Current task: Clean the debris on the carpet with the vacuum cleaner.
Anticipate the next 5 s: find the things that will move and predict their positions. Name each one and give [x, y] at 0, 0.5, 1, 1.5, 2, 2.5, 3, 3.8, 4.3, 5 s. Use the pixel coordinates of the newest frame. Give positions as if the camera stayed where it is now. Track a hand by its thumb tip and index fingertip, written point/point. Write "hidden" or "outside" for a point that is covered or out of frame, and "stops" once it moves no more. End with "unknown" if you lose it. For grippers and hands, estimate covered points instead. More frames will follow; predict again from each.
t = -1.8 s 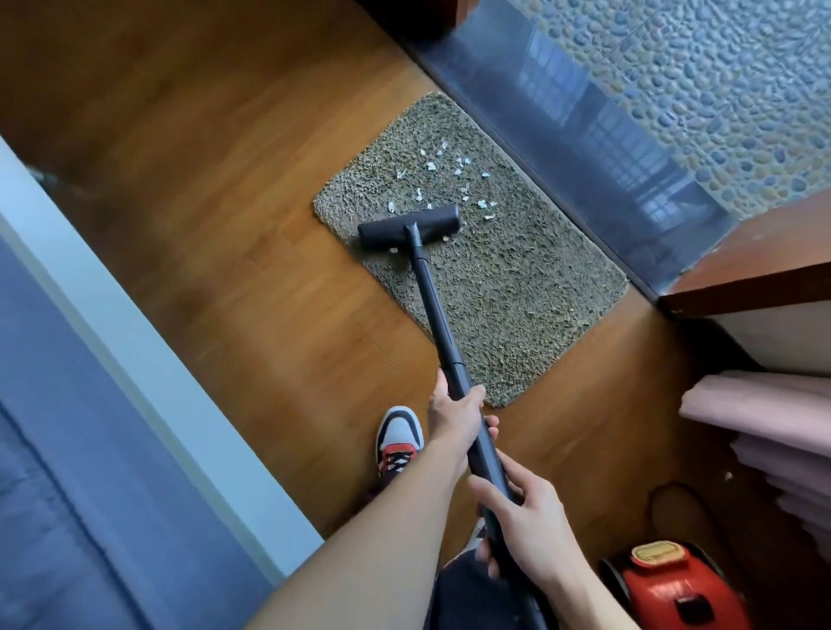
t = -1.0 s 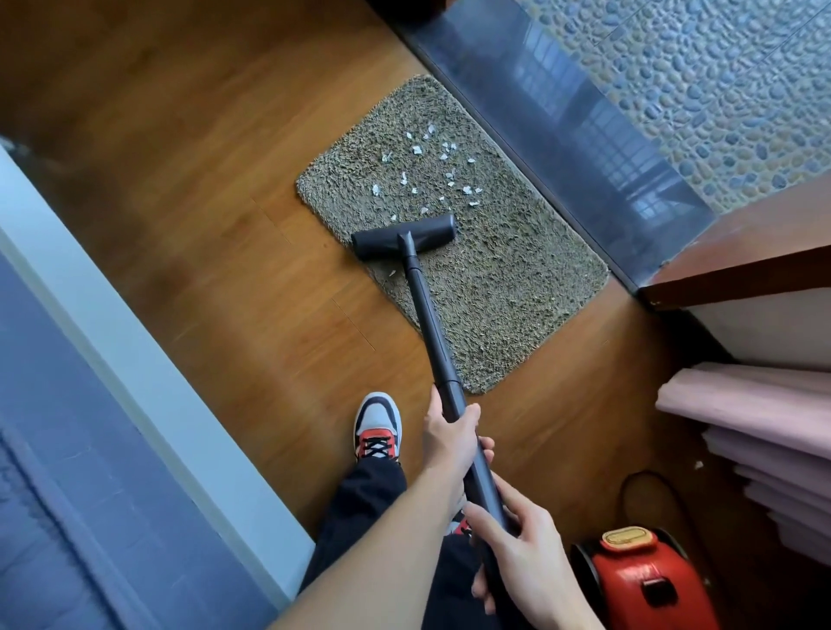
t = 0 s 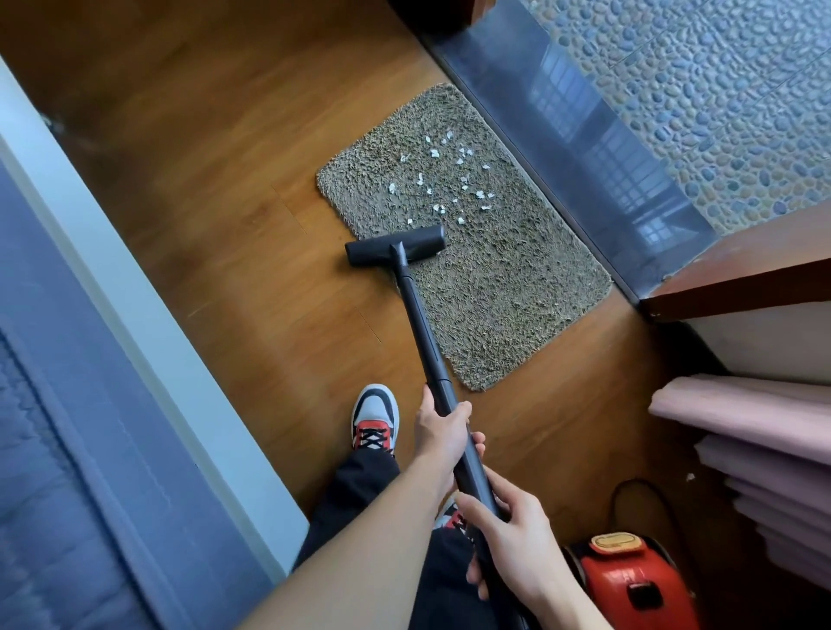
black vacuum cleaner wand with floor nozzle: [435, 370] [448, 427] [434, 361] [412, 286] [446, 333] [489, 401] [509, 390] [497, 293] [500, 367] [466, 346]
left hand: [468, 410]/[430, 384] [484, 472]/[443, 440] [463, 398]/[425, 370] [438, 325]/[404, 305] [471, 377]/[434, 348] [508, 447]/[472, 410] [514, 428]/[492, 399] [504, 323]/[485, 307] [512, 410]/[489, 386] [481, 388]/[450, 359]
right hand: [458, 494]/[463, 454] [474, 586]/[483, 534] [448, 480]/[450, 445] [416, 383]/[412, 367] [448, 444]/[457, 409] [497, 541]/[507, 502] [511, 512]/[518, 493] [491, 373]/[489, 370] [510, 490]/[509, 458] [477, 463]/[477, 433]

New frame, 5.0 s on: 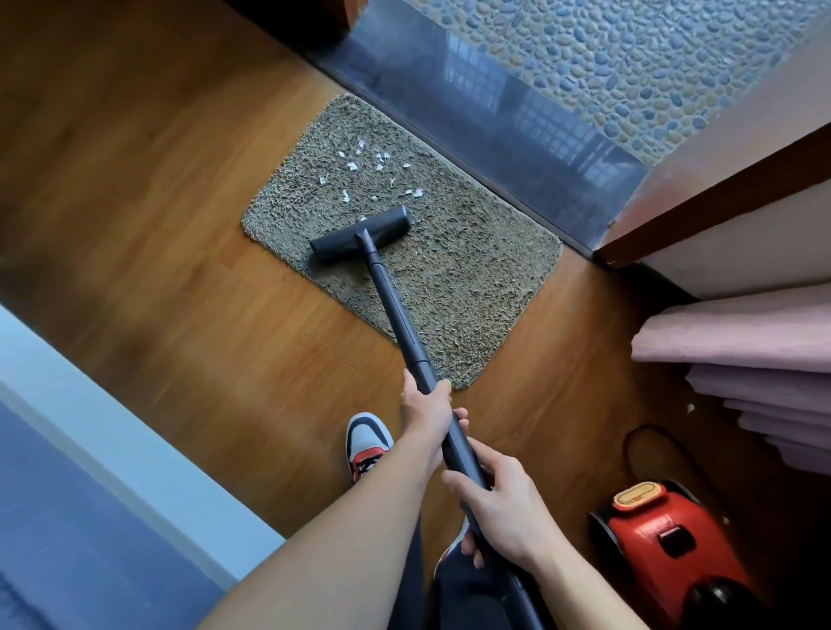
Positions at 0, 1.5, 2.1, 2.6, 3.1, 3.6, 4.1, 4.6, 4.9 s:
black vacuum cleaner wand with floor nozzle: [414, 353] [473, 351] [413, 248] [428, 295] [463, 351] [406, 288] [391, 319] [366, 295] [344, 233]
left hand: [445, 389]/[409, 368] [495, 387]/[463, 362] [432, 285]/[411, 265] [453, 337]/[418, 310] [486, 391]/[449, 362] [426, 327]/[406, 309] [419, 356]/[394, 339] [394, 327]/[373, 312] [371, 266]/[351, 250]
right hand: [447, 473]/[442, 441] [501, 461]/[498, 442] [416, 329]/[413, 325] [439, 397]/[435, 380] [482, 474]/[486, 432] [412, 384]/[409, 371] [411, 425]/[405, 414] [379, 388]/[376, 375] [345, 313]/[340, 302]

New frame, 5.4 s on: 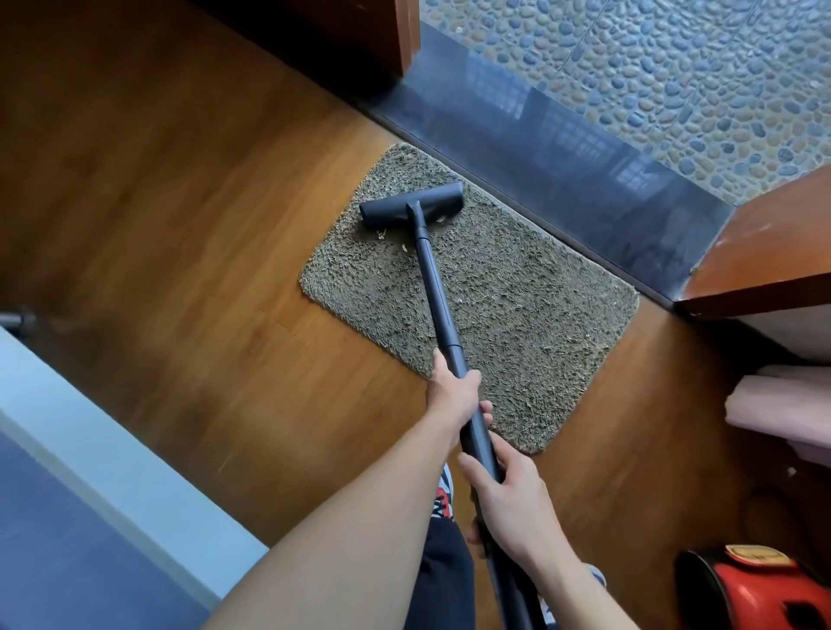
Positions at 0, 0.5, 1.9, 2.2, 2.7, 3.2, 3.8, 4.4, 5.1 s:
black vacuum cleaner wand with floor nozzle: [448, 340] [518, 445] [426, 376] [471, 439] [502, 450] [440, 354] [459, 396] [490, 450] [432, 341]
left hand: [474, 376]/[437, 346] [550, 482]/[500, 442] [456, 399]/[422, 376] [505, 470]/[457, 438] [531, 478]/[481, 445] [466, 380]/[438, 361] [486, 424]/[452, 398] [520, 472]/[483, 449] [457, 363]/[434, 350]
right hand: [465, 459]/[460, 456] [569, 602]/[555, 563] [462, 491]/[461, 493] [531, 592]/[528, 596] [561, 603]/[554, 598] [473, 464]/[472, 461] [496, 526]/[495, 533] [540, 600]/[530, 585] [450, 444]/[454, 451]

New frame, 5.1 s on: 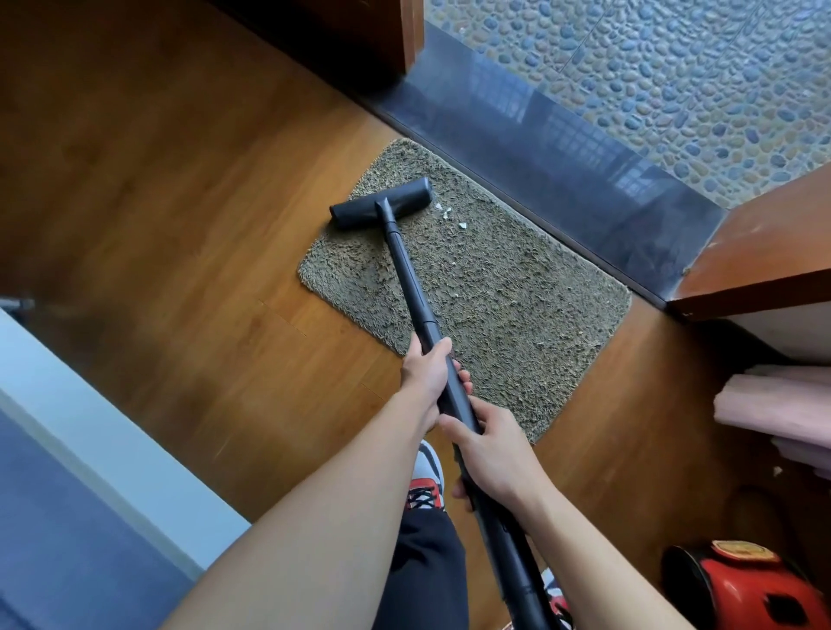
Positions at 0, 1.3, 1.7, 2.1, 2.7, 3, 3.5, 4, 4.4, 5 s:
black vacuum cleaner wand with floor nozzle: [425, 323] [529, 360] [504, 311] [507, 370] [488, 419] [450, 365] [418, 304] [456, 375] [498, 395] [464, 297]
left hand: [449, 347]/[428, 336] [547, 390]/[519, 366] [519, 337]/[500, 322] [527, 402]/[500, 380] [509, 447]/[483, 424] [472, 392]/[450, 373] [443, 334]/[412, 315] [485, 408]/[446, 384] [526, 428]/[484, 399] [486, 324]/[452, 306]
right hand: [439, 419]/[443, 426] [558, 475]/[555, 472] [523, 405]/[522, 406] [541, 489]/[536, 481] [534, 558]/[530, 557] [480, 480]/[481, 484] [431, 404]/[435, 405] [489, 506]/[486, 503] [540, 528]/[536, 520] [481, 389]/[491, 400]

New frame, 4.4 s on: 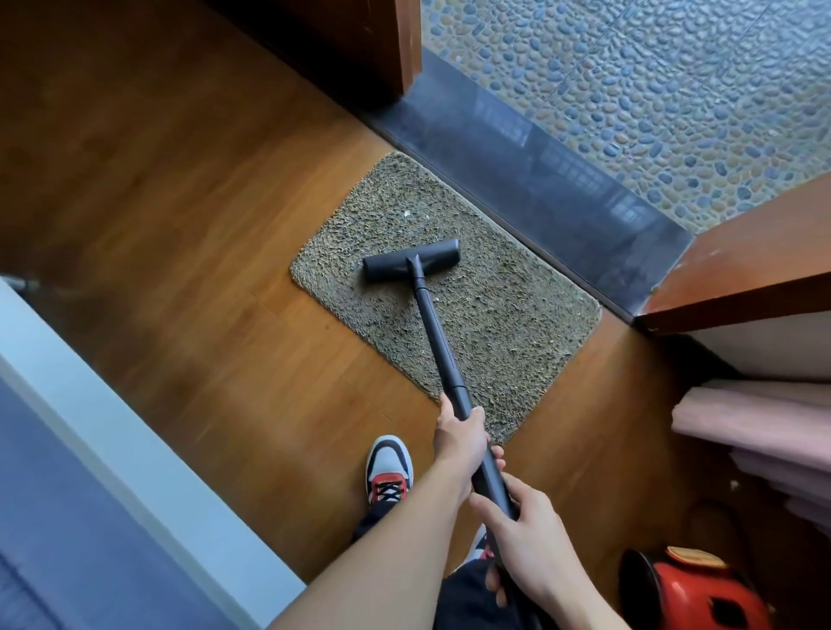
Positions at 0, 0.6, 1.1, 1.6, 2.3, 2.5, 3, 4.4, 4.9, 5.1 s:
black vacuum cleaner wand with floor nozzle: [452, 381] [430, 293] [439, 323] [476, 376] [452, 282] [449, 276] [465, 344] [425, 244] [423, 306] [432, 346]
left hand: [478, 414]/[445, 388] [450, 320]/[424, 303] [462, 355]/[432, 334] [500, 408]/[463, 383] [472, 310]/[454, 301] [467, 302]/[454, 293] [485, 374]/[459, 357] [443, 276]/[422, 261] [446, 342]/[419, 320] [453, 382]/[427, 357]
right hand: [473, 493]/[470, 486] [434, 371]/[443, 382] [451, 417]/[456, 426] [498, 487]/[499, 485] [461, 358]/[468, 369] [457, 347]/[460, 358] [480, 442]/[484, 450] [425, 309]/[424, 326] [426, 392]/[423, 408] [438, 446]/[433, 452]

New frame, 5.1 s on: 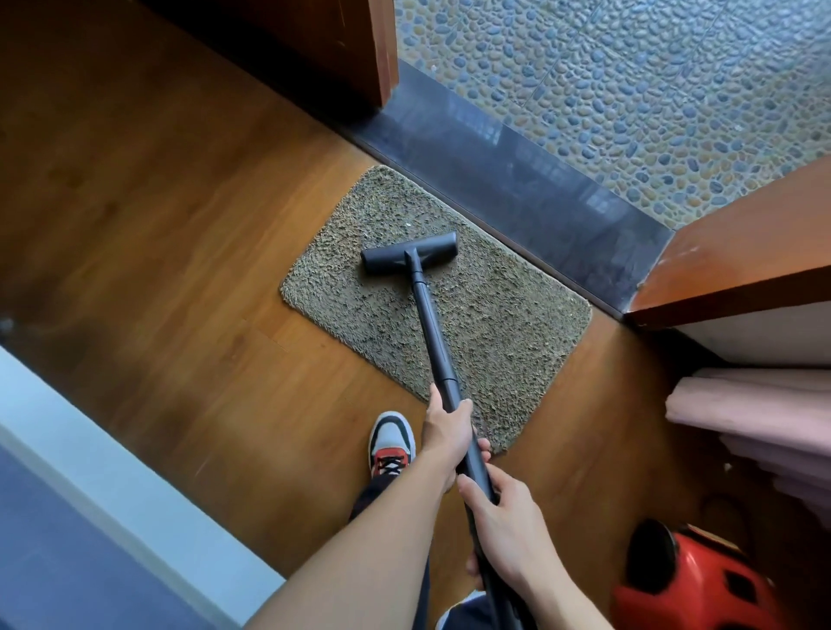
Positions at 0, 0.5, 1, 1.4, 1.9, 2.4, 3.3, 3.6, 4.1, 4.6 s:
black vacuum cleaner wand with floor nozzle: [444, 374] [441, 344] [428, 292] [459, 375] [473, 415] [490, 459] [527, 489] [502, 437] [514, 487] [575, 578]
left hand: [466, 407]/[436, 381] [463, 379]/[433, 354] [448, 320]/[428, 305] [482, 408]/[454, 383] [494, 448]/[468, 423] [517, 496]/[481, 466] [552, 518]/[514, 488] [518, 462]/[485, 433] [543, 529]/[498, 490] outside/[558, 583]
right hand: [463, 480]/[459, 486] [458, 439]/[458, 453] [436, 363]/[443, 381] [481, 474]/[486, 493] [503, 530]/[508, 550] [523, 597]/[521, 597] [573, 627]/[570, 615] [529, 557]/[530, 554] outside/[557, 608] outside

